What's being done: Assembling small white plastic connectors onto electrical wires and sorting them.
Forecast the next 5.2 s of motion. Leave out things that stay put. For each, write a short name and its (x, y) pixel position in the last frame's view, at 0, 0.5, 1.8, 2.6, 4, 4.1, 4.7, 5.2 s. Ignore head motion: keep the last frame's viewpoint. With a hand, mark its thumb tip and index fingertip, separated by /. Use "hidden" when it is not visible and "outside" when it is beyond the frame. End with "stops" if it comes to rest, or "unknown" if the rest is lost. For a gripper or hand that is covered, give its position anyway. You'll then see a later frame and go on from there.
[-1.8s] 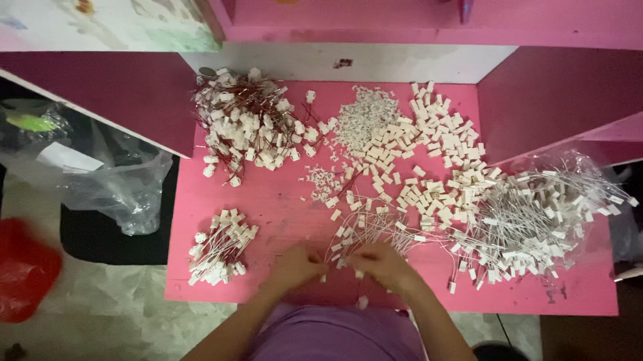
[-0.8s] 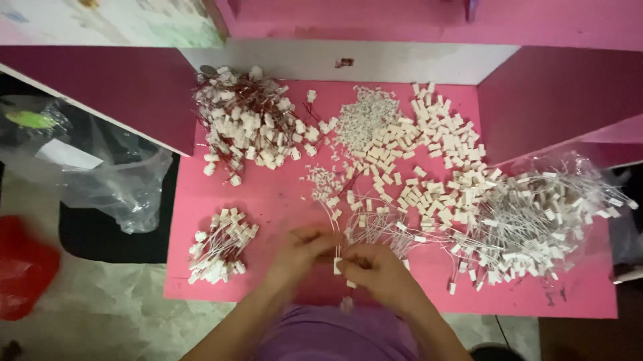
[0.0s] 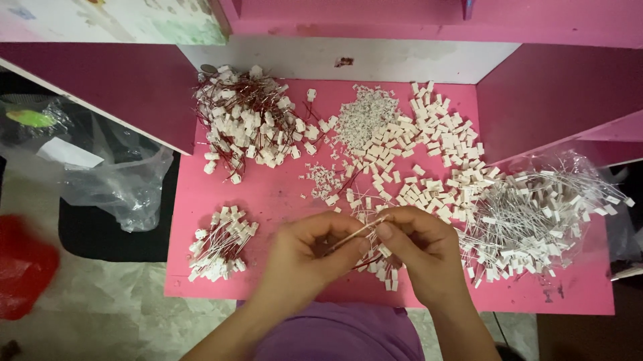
red wire with white connector ends: (370, 261) (370, 267) (363, 281) (352, 270) (354, 252) (353, 252) (344, 248) (358, 269)
white wire pair with white plug: (354, 235) (352, 233) (313, 237) (312, 240) (344, 257) (343, 257) (333, 252) (344, 248)
left hand: (362, 245)/(364, 236) (356, 243)/(355, 229) (354, 248)/(359, 252) (354, 242)/(359, 237) (355, 258)/(352, 245) (356, 256)/(355, 242) (355, 250)/(352, 239) (352, 254)/(360, 240)
right hand: (387, 229)/(379, 221) (386, 236)/(378, 224) (386, 236)/(377, 231) (382, 235)/(374, 227) (376, 232)/(364, 236) (372, 229)/(360, 237) (368, 227)/(358, 243) (366, 243)/(357, 229)

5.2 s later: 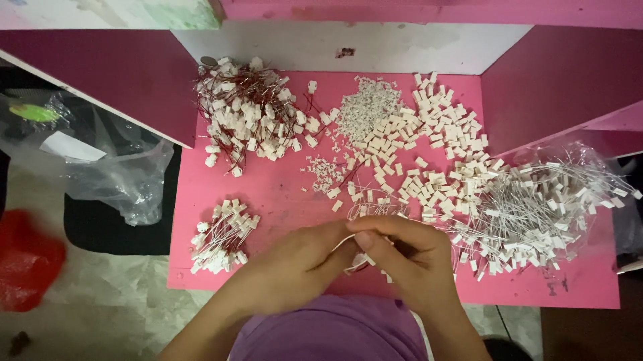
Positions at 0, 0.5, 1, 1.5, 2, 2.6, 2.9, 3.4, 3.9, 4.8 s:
red wire with white connector ends: (358, 263) (360, 242) (360, 242) (360, 246) (353, 244) (349, 253) (348, 251) (344, 232) (333, 228) (305, 236)
white wire pair with white plug: (344, 242) (334, 228) (336, 247) (337, 256) (339, 254) (338, 238) (338, 231) (337, 222) (329, 225) (301, 236)
left hand: (351, 247)/(360, 233) (343, 236)/(344, 227) (348, 250)/(343, 244) (352, 254)/(344, 247) (357, 249)/(346, 244) (344, 263)/(343, 246) (343, 259)/(343, 244) (296, 175)/(295, 172) (338, 195)/(342, 191) (314, 243)/(321, 225)
right hand: (366, 237)/(356, 222) (390, 214)/(373, 219) (392, 212)/(380, 227) (382, 213)/(377, 225) (367, 220)/(361, 231) (361, 231)/(357, 250) (352, 229)/(350, 251) (373, 232)/(356, 232) (352, 205)/(352, 227) (344, 237)/(338, 233)

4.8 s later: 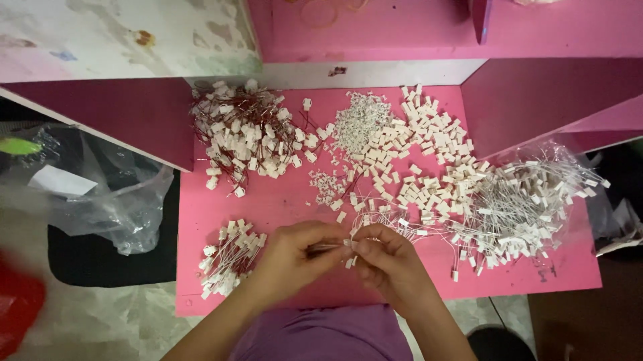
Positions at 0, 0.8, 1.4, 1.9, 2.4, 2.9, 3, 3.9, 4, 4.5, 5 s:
red wire with white connector ends: (330, 247) (325, 261) (253, 252) (265, 250) hidden hidden hidden hidden hidden hidden hidden
white wire pair with white plug: (325, 247) (278, 251) (251, 253) (262, 251) hidden hidden hidden hidden hidden hidden hidden
red wire with white socket: (350, 189) (350, 189) hidden hidden hidden (349, 191) (353, 192) (329, 195) (337, 201) (327, 218) (341, 233)
white plastic connector housing: hidden hidden hidden hidden hidden hidden hidden (354, 214) (348, 231) (350, 233) (353, 236)
left hand: (342, 252)/(346, 235) (330, 268)/(335, 250) (269, 258)/(269, 247) (266, 190)/(267, 184) (318, 184)/(320, 186) (344, 210)/(340, 195) (349, 211)/(346, 202) (320, 210)/(333, 207) (327, 212)/(337, 202) (327, 219)/(334, 211) (348, 241)/(354, 238)
right hand: (366, 244)/(358, 240) (357, 258)/(350, 256) (356, 206)/(358, 205) (360, 169)/(356, 167) (353, 179)/(360, 162) (358, 181)/(360, 167) (359, 177)/(359, 167) (350, 203)/(341, 203) (345, 211)/(332, 216) (338, 229)/(330, 232) (365, 225)/(358, 217)

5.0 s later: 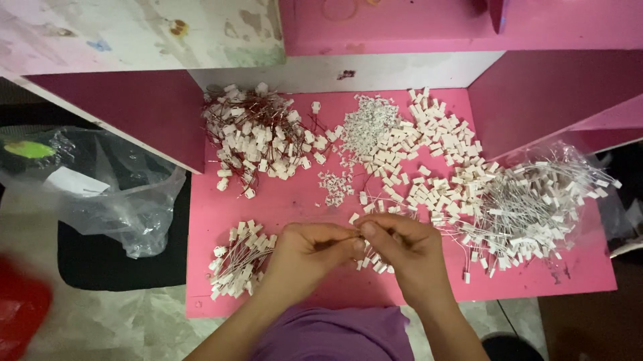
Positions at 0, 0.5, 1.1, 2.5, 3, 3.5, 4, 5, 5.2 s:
red wire with white socket: (350, 237) (349, 240) (347, 245) (343, 248) (342, 243) (343, 238) (346, 239) (340, 239) (341, 246)
white plastic connector housing: (359, 240) (364, 243) (364, 241) (364, 234) (363, 231) (360, 226) (364, 227) (364, 234) (360, 233)
left hand: (355, 244)/(361, 242) (355, 249)/(354, 252) (351, 250)/(359, 260) (343, 257)/(343, 264) (340, 252)/(340, 258) (346, 245)/(351, 247) (345, 243)/(348, 243) (311, 178)/(317, 174) (321, 179)/(321, 174)
right hand: (371, 229)/(364, 220) (368, 232)/(358, 227) (368, 230)/(360, 227) (376, 228)/(360, 218) (368, 232)/(355, 221) (364, 231)/(353, 214) (367, 231)/(357, 211) (374, 226)/(366, 227) (363, 222)/(357, 229)

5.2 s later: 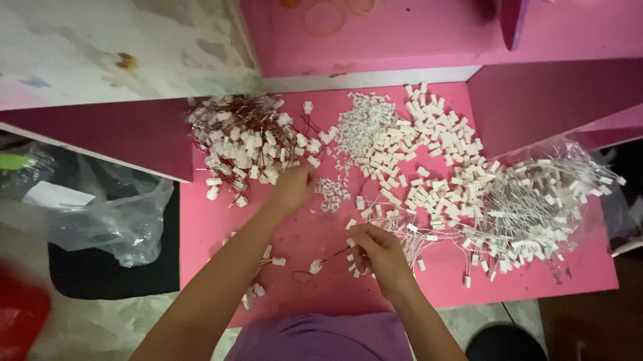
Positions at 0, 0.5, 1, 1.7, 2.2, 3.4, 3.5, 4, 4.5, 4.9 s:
red wire with white socket: (333, 256) (331, 253) (318, 247) hidden hidden (363, 304) (359, 299) (417, 322) (409, 338) (406, 304)
white plastic connector housing: (352, 243) (344, 243) (343, 242) (339, 253) (333, 259) (372, 284) (371, 277) (403, 295) (401, 310) (415, 276)
white wire pair with white plug: hidden hidden hidden hidden hidden hidden hidden (378, 250) (372, 266) (357, 289)
left hand: (314, 183)/(314, 178) (335, 243)/(338, 231) (336, 255)/(340, 242) (330, 263)/(332, 250) (327, 275)/(325, 261) (356, 269)/(352, 269) (362, 271)/(357, 271) (364, 249)/(372, 259) (370, 224)/(381, 228) (391, 262)/(391, 266)
right hand: (354, 231)/(349, 238) (353, 228)/(346, 233) (356, 237)/(351, 239) (351, 246)/(349, 251) (348, 252)/(345, 253) (367, 265)/(356, 266) (376, 267)/(367, 273) (392, 273)/(382, 284) (383, 284)/(373, 285) (398, 243)/(388, 243)

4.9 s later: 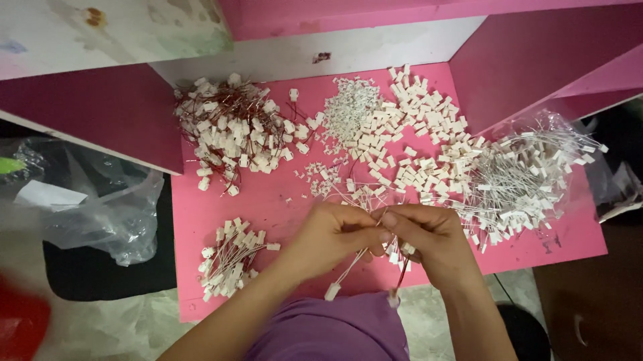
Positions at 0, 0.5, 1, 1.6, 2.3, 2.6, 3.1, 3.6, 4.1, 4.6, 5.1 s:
red wire with white socket: (401, 276) (385, 275) (383, 283) (374, 267) (357, 224) (351, 230) (337, 234) (324, 238) (318, 224) (332, 235) (316, 225)
white plastic connector housing: (408, 248) (405, 244) (407, 251) (395, 245) (379, 220) (365, 227) (356, 233) (349, 233) (345, 229) (358, 233) (338, 218)
white wire pair with white plug: (352, 265) (370, 217) (357, 209) (355, 210) (351, 216) (347, 217) (344, 225) (326, 237) (328, 238) (332, 237) (321, 219)
left hand: (383, 235)/(384, 240) (370, 219)/(379, 222) (363, 219)/(365, 228) (359, 224)/(363, 230) (353, 233)/(349, 240) (349, 234)/(345, 240) (342, 235)/(338, 245) (341, 236)/(337, 233) (333, 235)/(335, 236) (292, 184)/(292, 180) (319, 198)/(320, 190)
right hand: (390, 217)/(380, 218) (394, 207)/(377, 205) (399, 211)/(380, 207) (388, 211)/(377, 211) (394, 218)/(395, 196) (370, 228)/(370, 204) (362, 231)/(360, 208) (355, 232)/(357, 206) (353, 227)/(352, 204) (347, 234)/(342, 231) (338, 208)/(330, 210)

